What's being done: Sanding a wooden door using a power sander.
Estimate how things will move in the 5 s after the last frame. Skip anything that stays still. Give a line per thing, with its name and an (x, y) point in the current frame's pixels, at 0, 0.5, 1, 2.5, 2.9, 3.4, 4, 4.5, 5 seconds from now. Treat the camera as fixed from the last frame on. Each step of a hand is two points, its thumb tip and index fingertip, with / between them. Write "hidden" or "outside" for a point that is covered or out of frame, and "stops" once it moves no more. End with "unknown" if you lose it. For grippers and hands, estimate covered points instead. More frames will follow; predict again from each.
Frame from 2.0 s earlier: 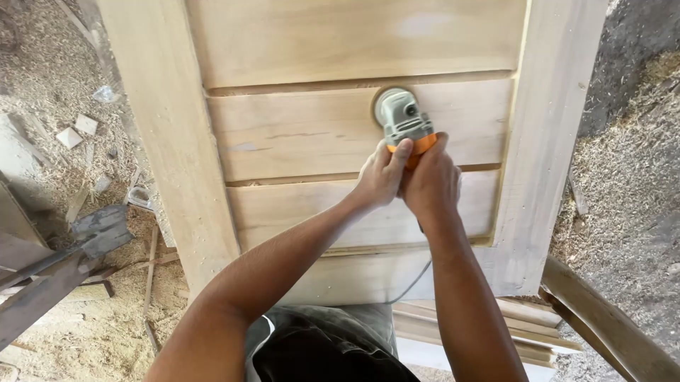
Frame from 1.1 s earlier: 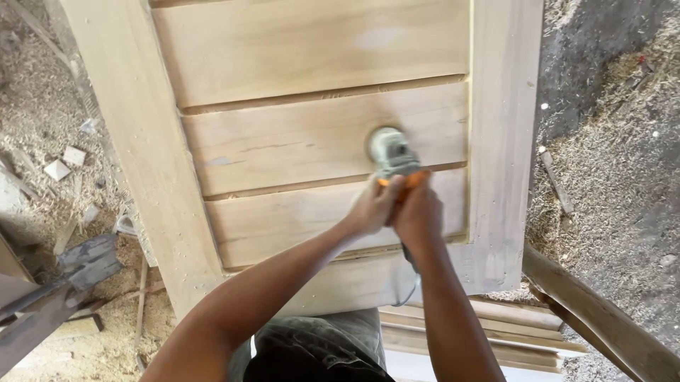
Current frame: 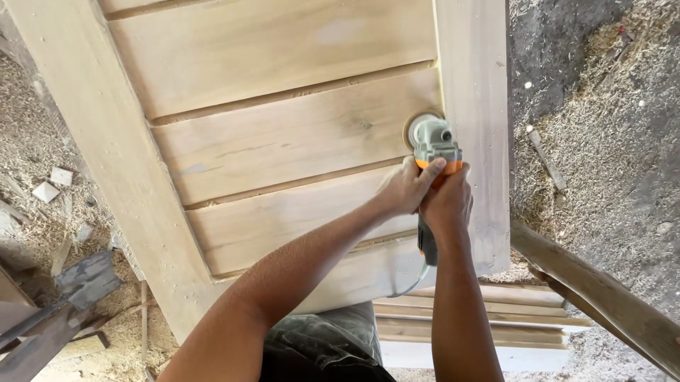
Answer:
orange and grey power sander: (438, 156) (463, 263) (487, 283) (168, 104) (146, 52) (236, 46) (397, 25) (334, 70) (403, 55)
left hand: (443, 159)/(426, 175) (382, 151)/(363, 112) (346, 145)/(345, 107) (213, 165)/(187, 140) (213, 163)/(186, 140) stops
right hand: (417, 177)/(449, 170) (446, 267)/(463, 258) (475, 285)/(486, 272) (163, 132)/(190, 108) (139, 81)/(172, 59) (220, 73)/(261, 53) (376, 47)/(411, 26) (319, 95)/(355, 75) (384, 77)/(421, 63)

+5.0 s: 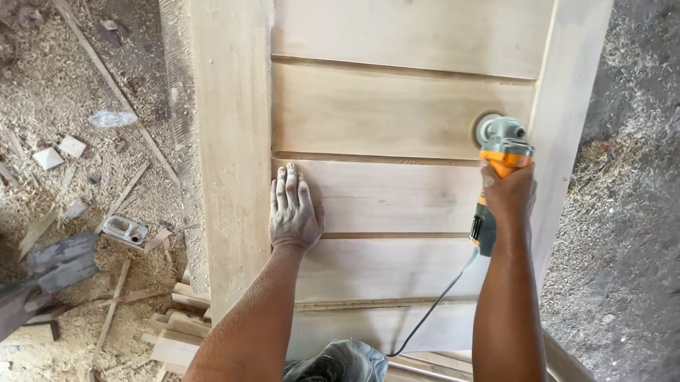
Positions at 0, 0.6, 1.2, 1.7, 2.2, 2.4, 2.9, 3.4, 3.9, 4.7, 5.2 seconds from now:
orange and grey power sander: (505, 154) (360, 107) (423, 160) (476, 139) (329, 144) (368, 160) (504, 173) (527, 145) (521, 177) (313, 360) (299, 359)
left hand: (319, 198)/(297, 171) (320, 198)/(297, 170) (318, 200)/(297, 173) (319, 197)/(298, 172) (316, 199)/(296, 173) (316, 199)/(297, 172) (314, 198)/(297, 173) (315, 199)/(296, 174) (314, 200)/(294, 173) (277, 368)/(270, 378) (301, 365)/(317, 361)
right hand: (484, 166)/(516, 163) (345, 132)/(389, 109) (410, 180)/(446, 161) (455, 150)/(484, 142) (321, 168)/(356, 147) (356, 183)/(387, 162) (483, 184)/(514, 183) (506, 155)/(532, 156) (500, 189)/(524, 181) (301, 379)/(327, 364) (289, 379)/(314, 363)

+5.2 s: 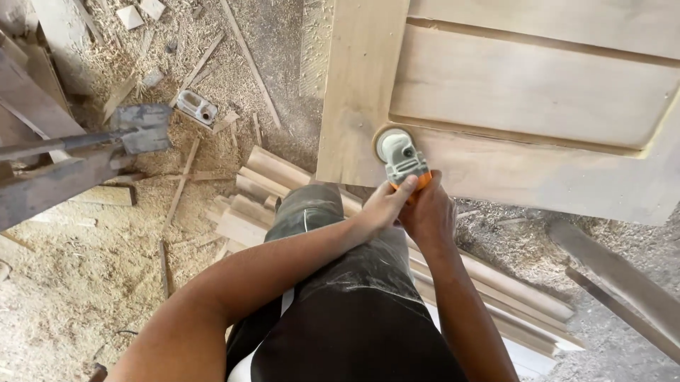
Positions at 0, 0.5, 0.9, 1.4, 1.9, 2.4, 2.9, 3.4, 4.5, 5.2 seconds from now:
orange and grey power sander: (408, 173) (422, 171) (418, 170) (397, 189) (401, 212) (414, 206) (400, 189) (417, 182) (420, 206) (396, 173)
left hand: (413, 174)/(420, 187) (425, 178)/(426, 187) (419, 174)/(416, 182) (399, 202)/(398, 204) (406, 220)/(407, 222) (412, 217)/(415, 217) (404, 205)/(408, 206) (421, 190)/(422, 197) (423, 223)/(425, 218) (396, 185)/(399, 190)
right hand: (397, 188)/(426, 176) (403, 189)/(435, 177) (401, 186)/(431, 179) (389, 205)/(416, 200) (395, 219)/(417, 205) (399, 216)/(425, 208) (400, 202)/(424, 190) (409, 200)/(433, 183) (416, 217)/(434, 215) (393, 191)/(419, 179)

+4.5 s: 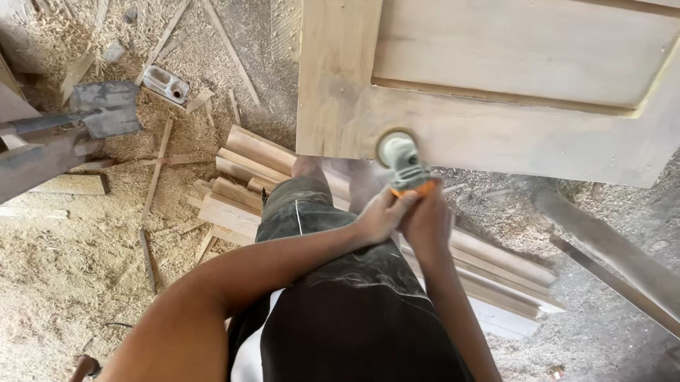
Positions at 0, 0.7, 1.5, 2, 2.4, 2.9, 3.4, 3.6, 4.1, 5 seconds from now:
orange and grey power sander: (410, 178) (384, 143) (542, 151) (628, 167) (612, 171) (471, 145) (410, 146) (452, 152) (564, 166) (603, 187)
left hand: (413, 196)/(415, 191) (384, 156)/(388, 162) (546, 162)/(531, 169) (639, 175)/(607, 182) (628, 180)/(598, 184) (469, 150)/(460, 166) (403, 158)/(415, 168) (446, 164)/(454, 166) (561, 177)/(548, 184) (621, 195)/(590, 196)
right hand: (406, 190)/(425, 187) (381, 163)/(409, 149) (528, 172)/(563, 162) (610, 182)/(638, 177) (579, 193)/(621, 184) (460, 164)/(497, 150) (414, 172)/(439, 152) (455, 181)/(481, 159) (560, 189)/(594, 173) (575, 199)/(611, 199)

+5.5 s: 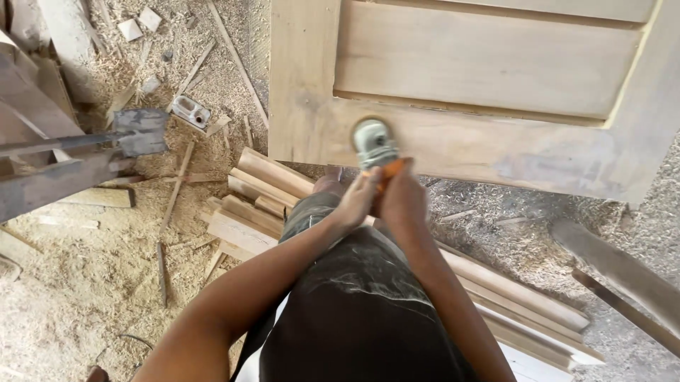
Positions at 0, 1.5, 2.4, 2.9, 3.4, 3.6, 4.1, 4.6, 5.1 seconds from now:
orange and grey power sander: (380, 161) (494, 184) (586, 201) (617, 171) (592, 201) (595, 216) (594, 228) (590, 217) (593, 219)
left hand: (372, 171)/(378, 186) (492, 195)/(496, 194) (586, 207)/(576, 211) (629, 175)/(608, 180) (598, 213)/(583, 215) (597, 226)/(585, 221) (601, 237)/(583, 230) (605, 222)/(594, 212) (595, 228)/(574, 228)
right hand: (385, 169)/(402, 169) (487, 202)/(519, 189) (576, 213)/(610, 206) (601, 184)/(632, 180) (581, 213)/(608, 211) (582, 226)/(608, 224) (573, 236)/(605, 234) (584, 225)/(611, 223) (575, 228)/(601, 229)

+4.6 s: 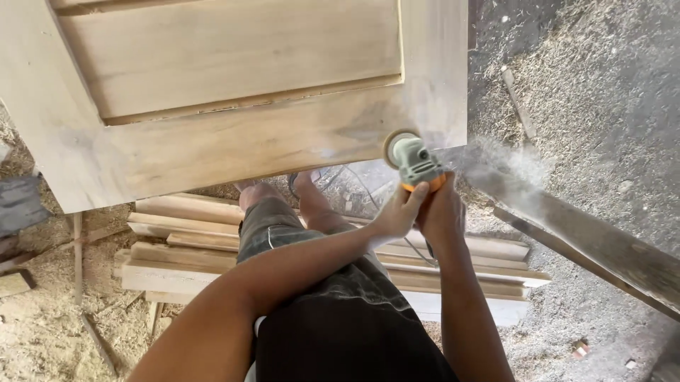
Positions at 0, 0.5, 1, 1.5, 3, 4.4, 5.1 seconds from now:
orange and grey power sander: (421, 175) (428, 175) (275, 199) (177, 215) (405, 167) (291, 176) (432, 149)
left hand: (423, 179)/(428, 168) (428, 185)/(424, 186) (272, 210)/(285, 199) (178, 233)/(210, 223) (408, 174)/(402, 179) (287, 186)/(312, 188) (435, 155)/(435, 163)
right hand: (419, 185)/(442, 175) (412, 190)/(436, 184) (268, 213)/(290, 196) (182, 233)/(193, 208) (382, 188)/(416, 173) (286, 200)/(306, 173) (412, 166)/(439, 159)

